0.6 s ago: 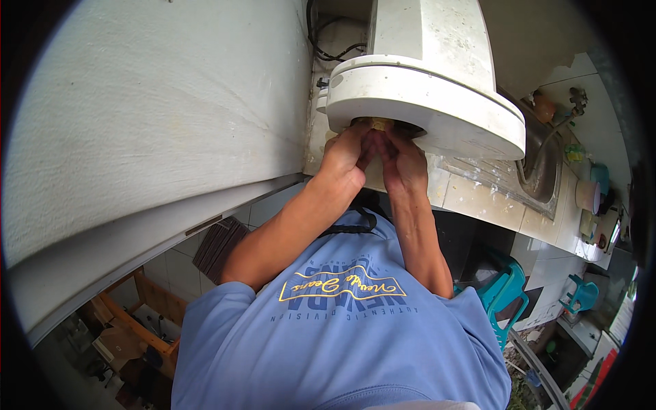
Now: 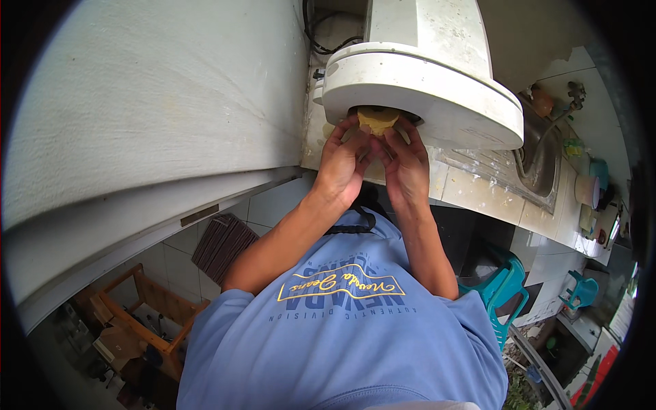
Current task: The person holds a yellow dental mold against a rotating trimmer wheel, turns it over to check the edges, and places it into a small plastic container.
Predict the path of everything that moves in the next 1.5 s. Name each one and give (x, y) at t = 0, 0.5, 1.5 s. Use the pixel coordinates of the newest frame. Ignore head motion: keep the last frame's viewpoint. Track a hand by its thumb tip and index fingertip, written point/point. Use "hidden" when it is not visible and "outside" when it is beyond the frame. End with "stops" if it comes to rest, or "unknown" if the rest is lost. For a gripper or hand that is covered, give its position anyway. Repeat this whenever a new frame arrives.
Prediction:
yellow dental mold: (377, 121) (382, 115) (495, 192)
left hand: (365, 129)/(361, 121) (371, 112)/(365, 112) (366, 140)/(365, 114)
right hand: (390, 132)/(393, 119) (391, 120)/(391, 117) (492, 197)/(496, 185)

